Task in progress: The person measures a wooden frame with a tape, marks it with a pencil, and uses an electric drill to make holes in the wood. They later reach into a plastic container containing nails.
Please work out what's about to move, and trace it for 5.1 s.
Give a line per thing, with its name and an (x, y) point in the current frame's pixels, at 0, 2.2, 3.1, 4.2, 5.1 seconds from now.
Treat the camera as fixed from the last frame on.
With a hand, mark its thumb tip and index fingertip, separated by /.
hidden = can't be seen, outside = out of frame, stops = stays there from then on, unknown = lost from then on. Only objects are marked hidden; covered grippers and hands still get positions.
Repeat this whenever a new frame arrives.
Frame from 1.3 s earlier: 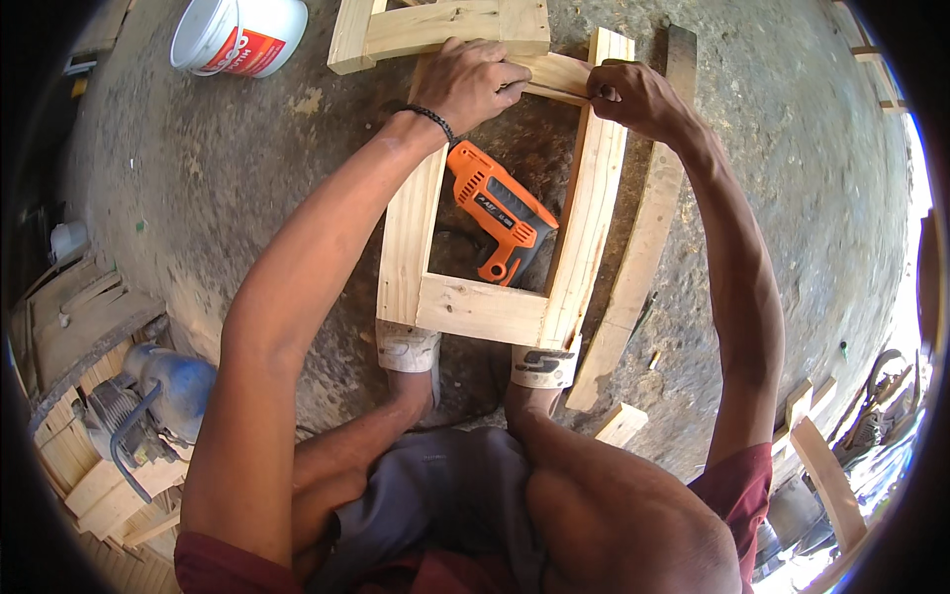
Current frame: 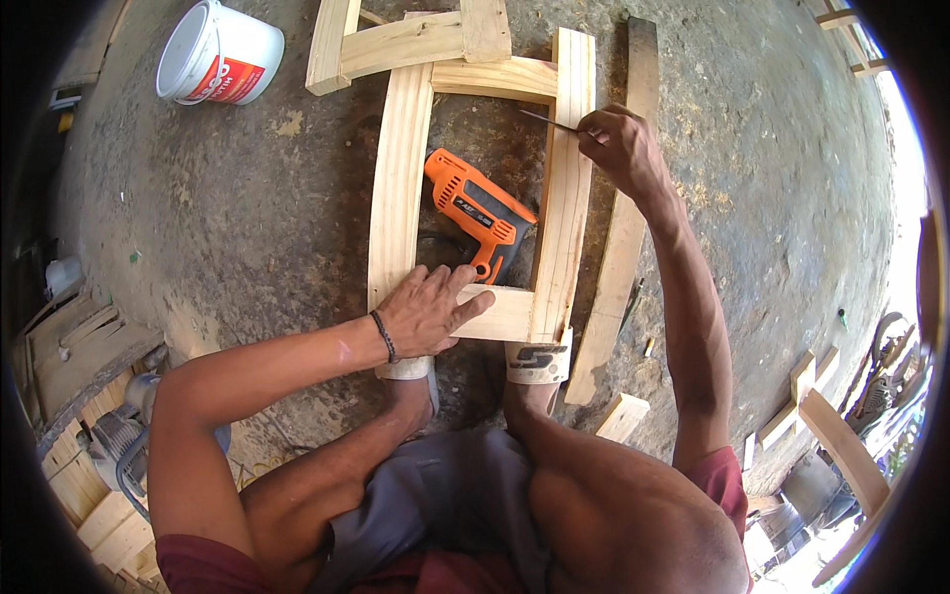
pale wooden frame: (482, 193) (471, 44) (469, 61) (463, 66) (461, 66)
thin metal rod: (552, 122) (523, 33) (518, 33) (508, 35) (503, 36)
left hand: (451, 336)/(486, 295) outside (421, 323)/(410, 306) (420, 328)/(410, 302) unknown
right hand: (585, 135)/(582, 129) (568, 48)/(558, 35) (564, 43)/(555, 28) (560, 51)/(555, 42) (532, 54)/(532, 38)

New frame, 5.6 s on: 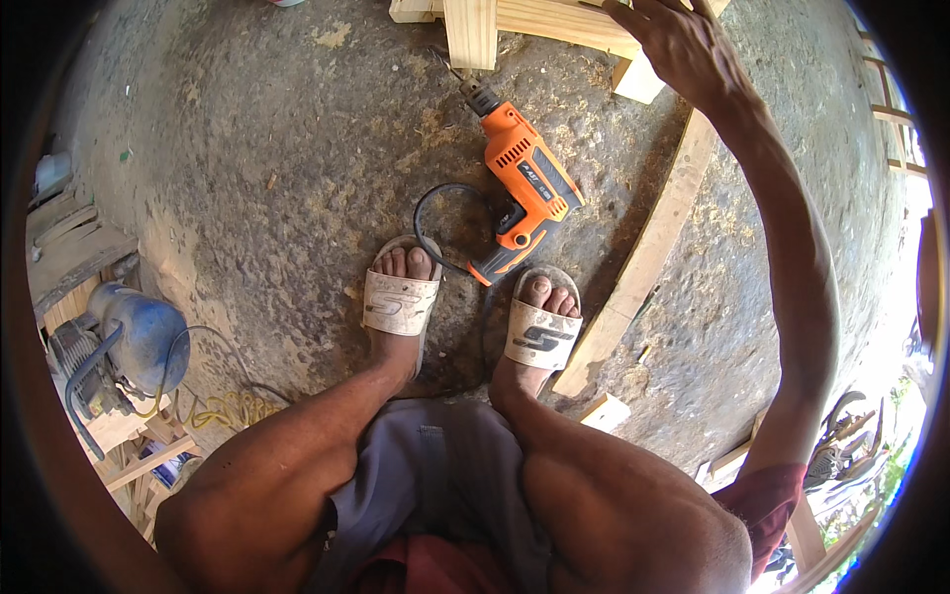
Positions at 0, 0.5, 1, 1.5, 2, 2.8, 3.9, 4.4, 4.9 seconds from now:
pale wooden frame: (552, 24) (570, 24) (558, 22) (556, 23) (553, 40) (557, 41) (568, 0) outside (582, 4)
thin metal rod: (597, 6) hidden hidden hidden hidden hidden hidden hidden (618, 200)
left hand: (425, 276)/(420, 254) (426, 278)/(423, 253) (428, 277)/(423, 255) (429, 279)/(423, 255) (430, 279)/(421, 253) (430, 281)/(420, 253) (444, 196)/(434, 133) unknown
right hand: (632, 20)/(624, 10) outside/(627, 2) (615, 2)/(625, 7) (619, 10)/(610, 4) (616, 32)/(603, 18) (621, 37)/(615, 30) (665, 184)/(673, 175) (629, 273)/(641, 265) (640, 305)/(648, 300)

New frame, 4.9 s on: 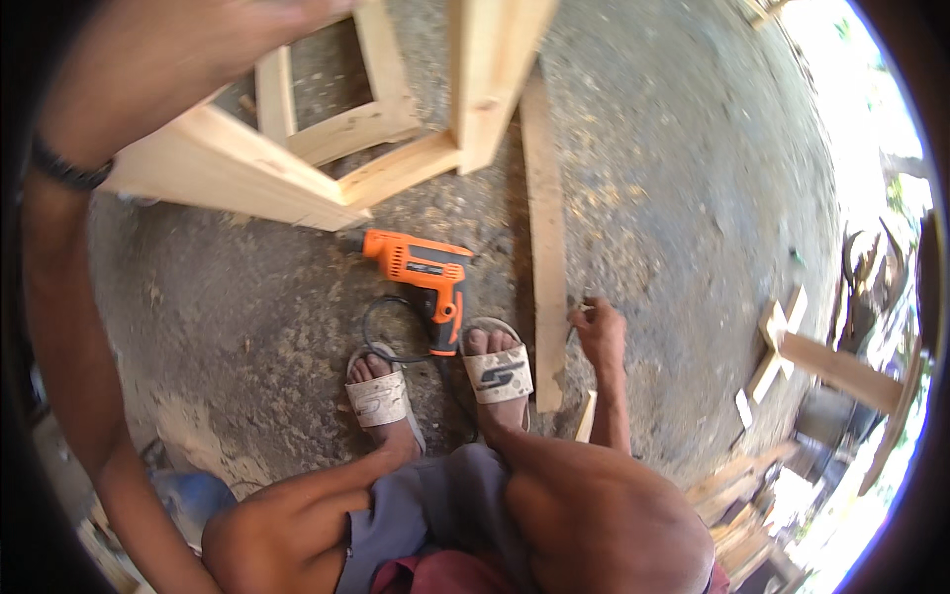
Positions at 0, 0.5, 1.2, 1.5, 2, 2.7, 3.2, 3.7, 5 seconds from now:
pale wooden frame: (364, 126) (426, 73) (375, 67) (368, 79) (365, 108) (362, 135) (365, 137) (344, 131) (358, 78)
orange electric drill: (423, 269) (423, 269) (423, 269) (423, 269) (423, 269) (423, 269) (423, 269) (423, 269) (466, 273)
dark narrow chisel: (573, 327) (508, 195) (472, 175) (463, 175) (457, 175) (455, 169) (471, 169) (618, 224) (618, 224)
left hand: outside (238, 45)/outside (237, 122)/(207, 28) (246, 102)/(217, 1) (259, 90)/outside (292, 83)/outside (317, 59)/outside outside outside
right hand: (572, 304)/(579, 294) (493, 191)/(505, 181) (443, 178)/(450, 164) (442, 176)/(450, 161) (439, 172)/(447, 164) (433, 171)/(443, 159) (455, 168)/(464, 158) (564, 240)/(573, 226) (516, 325)/(479, 290)

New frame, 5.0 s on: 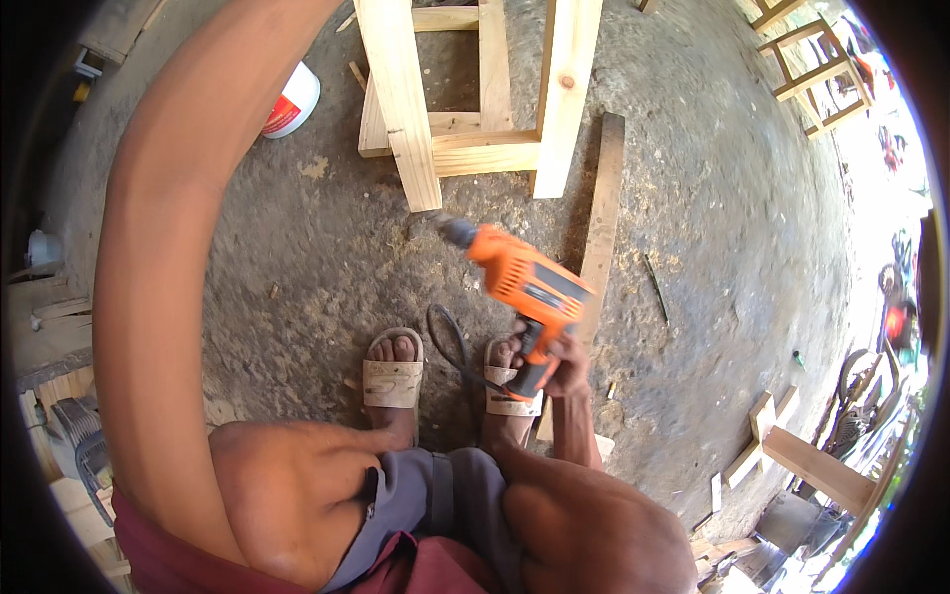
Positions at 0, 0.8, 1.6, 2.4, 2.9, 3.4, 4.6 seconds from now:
pale wooden frame: (482, 89) (478, 93) (479, 101) hidden hidden (483, 131) (477, 123)
orange electric drill: (527, 285) (545, 258) (536, 254) (535, 242) (524, 221) (523, 210) (521, 280)
right hand: (555, 344)/(527, 307) (528, 322)/(577, 267) (527, 311)/(574, 251) (526, 309)/(570, 246) (519, 295)/(560, 236) (516, 270)/(551, 207) (513, 341)/(563, 283)

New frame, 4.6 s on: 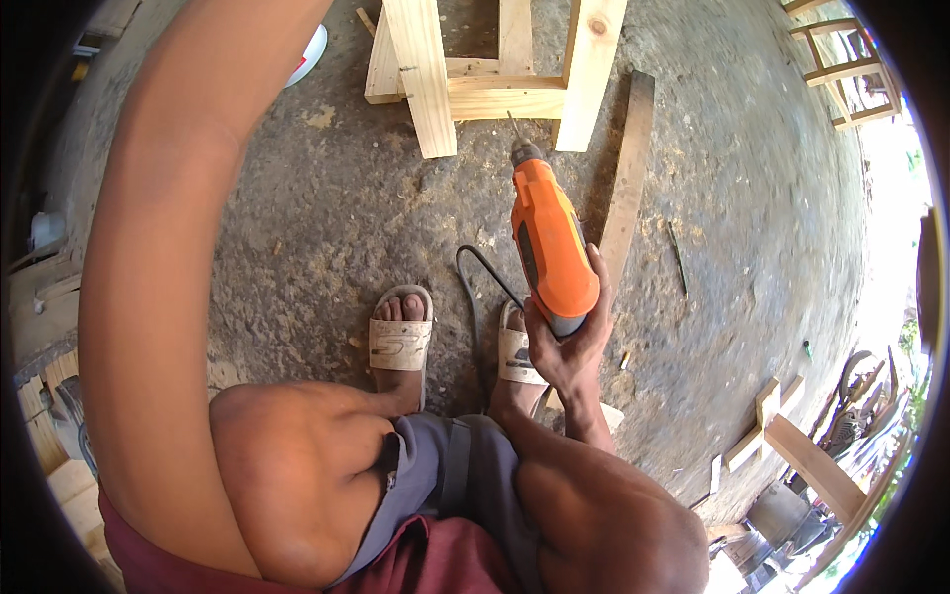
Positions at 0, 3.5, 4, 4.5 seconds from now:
pale wooden frame: (502, 71) (506, 67) (514, 51) (579, 17)
orange electric drill: (551, 242) (524, 167) (546, 244) (710, 290)
right hand: (532, 306)/(590, 247) (500, 254)/(547, 184) (521, 319)/(578, 264) (698, 320)/(681, 292)

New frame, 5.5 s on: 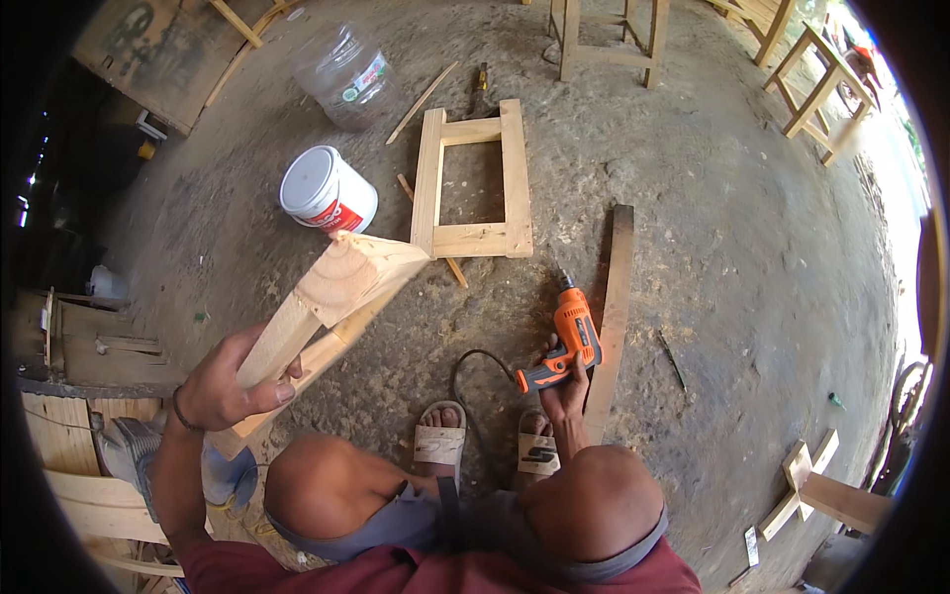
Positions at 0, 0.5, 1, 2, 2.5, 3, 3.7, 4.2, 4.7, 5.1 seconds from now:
pale wooden frame: (324, 330) (347, 305) (366, 278) (785, 332) (870, 183) (826, 278) (754, 333) (735, 341) (755, 335) (755, 335)
pale wooden frame: (472, 181) (472, 181) (472, 181) (472, 181) (472, 181) (472, 181) (482, 192) (461, 173) (725, 353) (735, 348)
left hand: (289, 395)/(298, 356) (353, 324)/(352, 302) (361, 330)/(364, 335) (824, 297)/(813, 348) (862, 142)/(857, 182) (796, 192)/(811, 239) (727, 244)/(746, 280) (727, 266)/(749, 290) (805, 302)/(782, 321) (742, 289)/(766, 312)
right hand: (580, 351)/(565, 335) (660, 447)/(662, 444) (832, 447)/(823, 448) outside outside (421, 34)/(408, 52) (508, 260)/(484, 243) (424, 200)/(412, 212) (714, 229)/(714, 278) (719, 250)/(728, 276)

